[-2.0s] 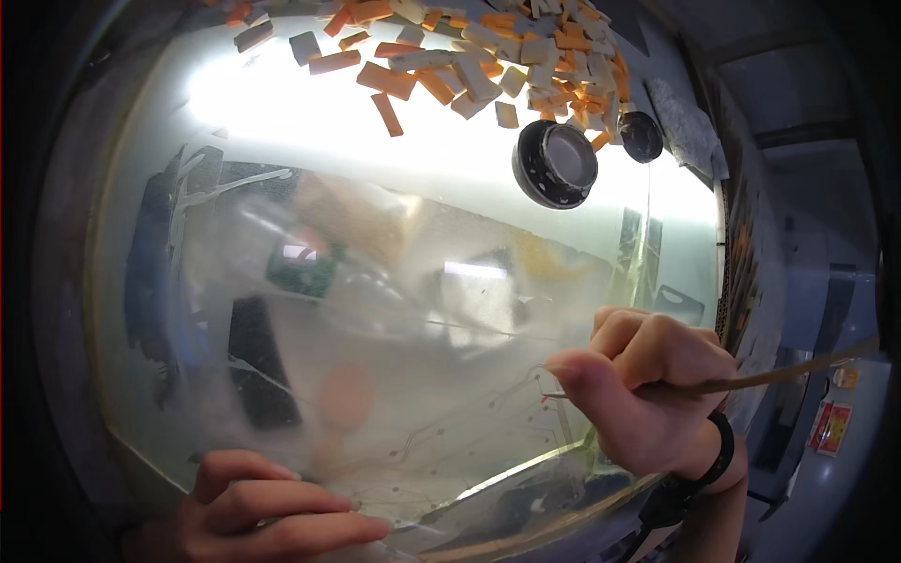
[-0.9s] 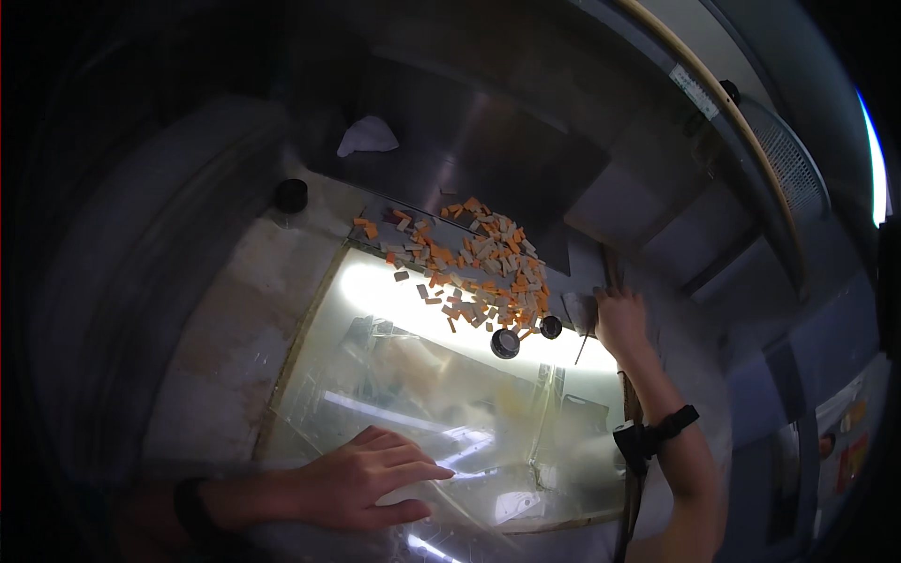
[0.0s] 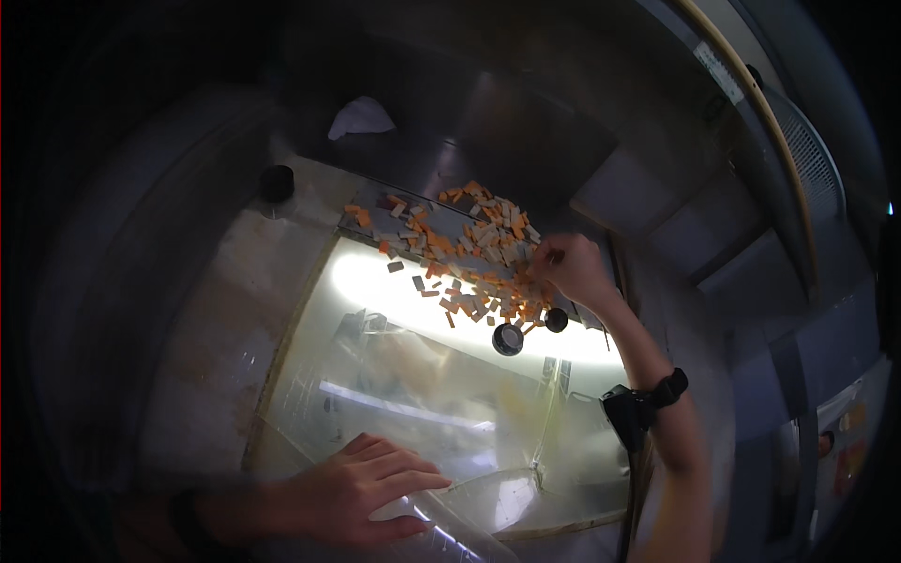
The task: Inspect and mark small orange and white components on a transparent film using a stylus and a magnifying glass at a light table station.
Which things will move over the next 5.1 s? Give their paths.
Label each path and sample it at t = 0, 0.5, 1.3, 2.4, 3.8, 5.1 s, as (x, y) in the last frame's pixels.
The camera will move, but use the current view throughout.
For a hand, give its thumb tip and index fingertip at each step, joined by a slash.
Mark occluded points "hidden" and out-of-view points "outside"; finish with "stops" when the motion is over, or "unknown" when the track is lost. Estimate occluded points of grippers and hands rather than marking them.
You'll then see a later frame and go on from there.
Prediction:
transparent printed circuit film: (401, 486) (404, 484) (432, 485) (408, 476) (705, 512) (697, 440)
left hand: (424, 527)/(443, 487) (413, 514)/(428, 498) (432, 517)/(445, 432) (150, 528)/(147, 504) unknown
right hand: (537, 271)/(540, 268) (508, 428)/(512, 429) (613, 413)/(611, 406) (588, 404)/(591, 397) (828, 491)/(830, 475) (719, 491)/(724, 483)

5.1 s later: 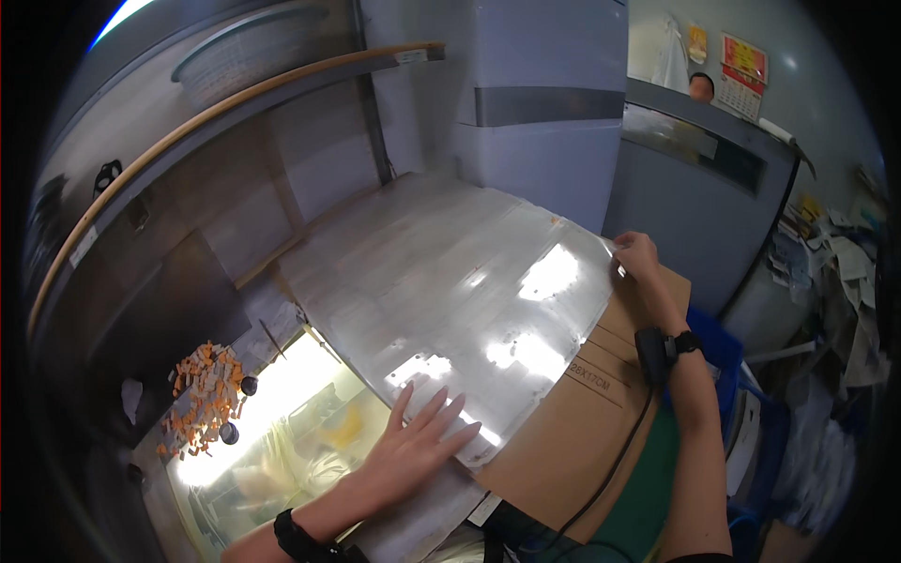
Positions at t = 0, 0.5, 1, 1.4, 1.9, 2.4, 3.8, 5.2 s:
thin wooden stylus with metal tip: (273, 339) (273, 339) (273, 339) (273, 339) (273, 339) (273, 339) (273, 339) (245, 370)
transparent printed circuit film: (450, 303) (385, 290) stops
transparent printed circuit film: hidden (140, 557) (140, 557) (138, 556) outside (316, 534) (330, 533) (330, 549)
left hand: (432, 450)/(474, 424) (342, 501)/(349, 441) unknown
right hand: (618, 254)/(616, 243) (584, 212)/(579, 191) (281, 402)/(230, 371) (279, 442)/(240, 418) (300, 418)/(269, 397) (324, 417)/(324, 438) (267, 330)/(272, 326) (234, 413)/(235, 411)

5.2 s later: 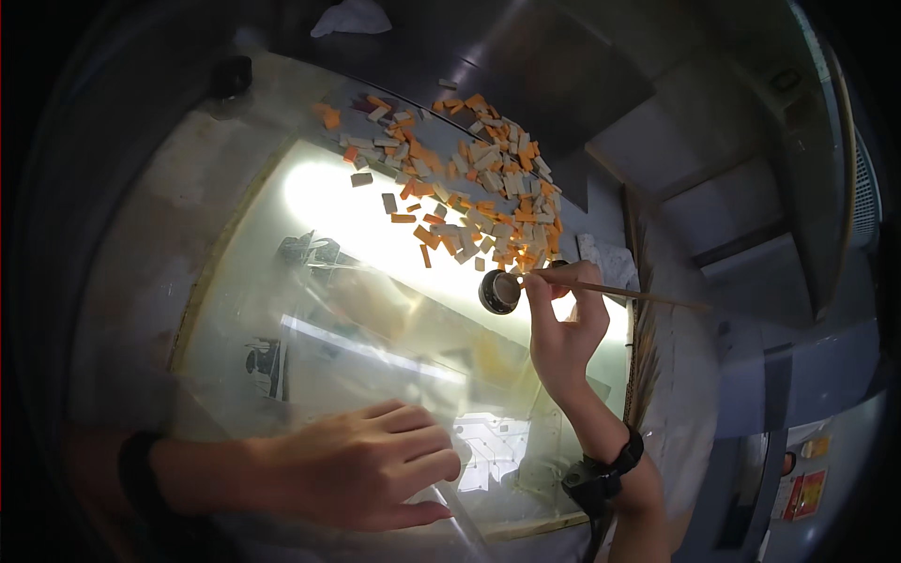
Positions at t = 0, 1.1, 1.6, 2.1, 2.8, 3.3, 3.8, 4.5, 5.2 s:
thin wooden stylus with metal tip: (614, 291) (611, 290) (685, 280) (624, 388) (603, 440) (599, 444) (599, 446) (597, 410) (607, 390)
transparent printed circuit film: (366, 457) (385, 454) (413, 458) (446, 457) (432, 451) (431, 452) (418, 466) (402, 457) (411, 454)
left hand: (440, 508)/(440, 481) (438, 514)/(439, 485) (433, 511)/(440, 484) (424, 524)/(431, 487) (427, 543)/(396, 496) (423, 545)/(401, 493) (402, 544)/(393, 491) (375, 542)/(376, 482) (380, 537)/(378, 474)
right hand: (528, 277)/(534, 279) (520, 284)/(528, 287) (602, 268)/(606, 264) (565, 364)/(552, 405) (534, 412)/(549, 417) (535, 412)/(576, 410) (533, 414)/(574, 415) (558, 371)/(582, 381) (563, 347)/(582, 366)

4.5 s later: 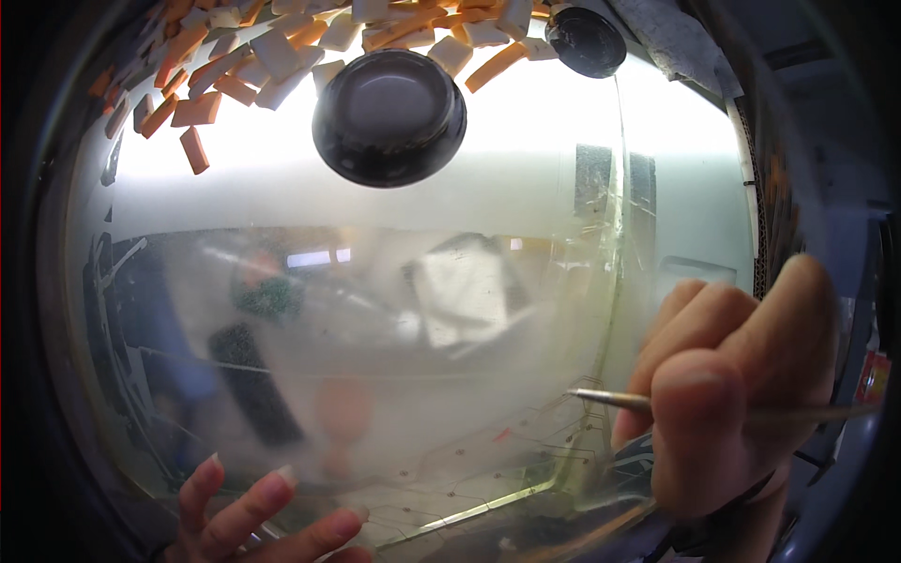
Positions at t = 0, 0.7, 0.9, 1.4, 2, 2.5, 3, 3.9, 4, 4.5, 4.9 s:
thin wooden stylus with metal tip: (746, 412) (785, 383) (784, 396) (750, 447) (761, 469) (757, 462) (745, 500) (764, 546) (760, 547) (754, 527) (760, 528)
transparent printed circuit film: (394, 486) (396, 492) (394, 488) (395, 482) (396, 484) (396, 486) (397, 488) (414, 551) (422, 560) outside outside
right hand: (674, 396)/(724, 345) (694, 302)/(733, 320) (724, 305)/(743, 314) (598, 508)/(702, 375) (566, 553)/(702, 414) (562, 489)/(685, 410) (576, 522)/(561, 520) outside/(732, 484) unknown

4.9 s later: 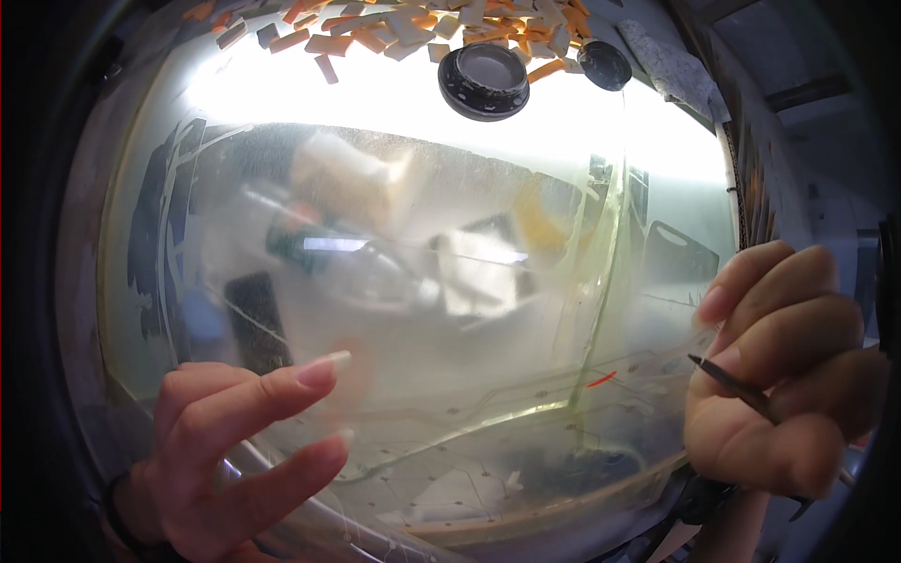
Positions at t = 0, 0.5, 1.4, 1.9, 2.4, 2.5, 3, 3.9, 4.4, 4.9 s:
thin wooden stylus with metal tip: (767, 408) (769, 422) (773, 440) (771, 434) (820, 411) (843, 402) (727, 335) (736, 304) stops
transparent printed circuit film: (443, 457) (450, 476) (450, 493) (456, 497) (411, 496) (398, 494) (378, 389) (367, 402) stops
left hand: outside/(324, 447) outside/(329, 450) outside/(330, 453) outside/(344, 435) (374, 550)/(316, 420) (360, 557)/(290, 419) outside/(254, 392) outside/(251, 387) outside/(259, 386) outside/(247, 390)
right hand: (776, 534)/(779, 382) (778, 545)/(773, 410) (778, 560)/(790, 424) (773, 559)/(797, 408) (812, 427)/(737, 320) (848, 373)/(741, 296) (651, 267)/(617, 223) (697, 280)/(667, 284) (686, 261)/(663, 291) (688, 249)/(668, 291)

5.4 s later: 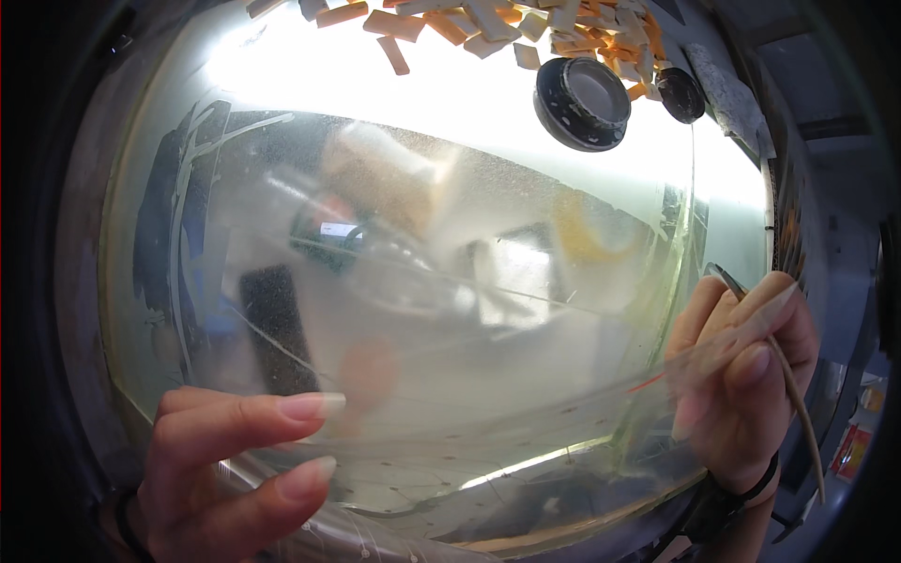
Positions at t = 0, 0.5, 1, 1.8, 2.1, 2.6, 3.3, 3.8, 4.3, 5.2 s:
thin wooden stylus with metal tip: (788, 377) (788, 373) (791, 384) hidden (124, 62) (768, 528) (622, 556) hidden hidden hidden
transparent printed circuit film: (458, 476) (458, 471) (409, 483) (258, 459) (232, 462) (300, 508) (410, 472) (401, 459) (385, 462) (384, 484)
black magnifying loupe with clear base: hidden hidden hidden hidden hidden (778, 373) (552, 478) (555, 477) (554, 478) hidden
left hand: outside/(312, 468) outside/(323, 458) outside/(331, 453) (403, 532)/(381, 448) (400, 518)/(385, 458) (380, 554)/(352, 499) outside/(370, 525) outside/(375, 524) outside/(370, 523) outside/(352, 559)
right hand: (770, 341)/(727, 358) (767, 320)/(728, 351) (735, 336)/(722, 344) unknown

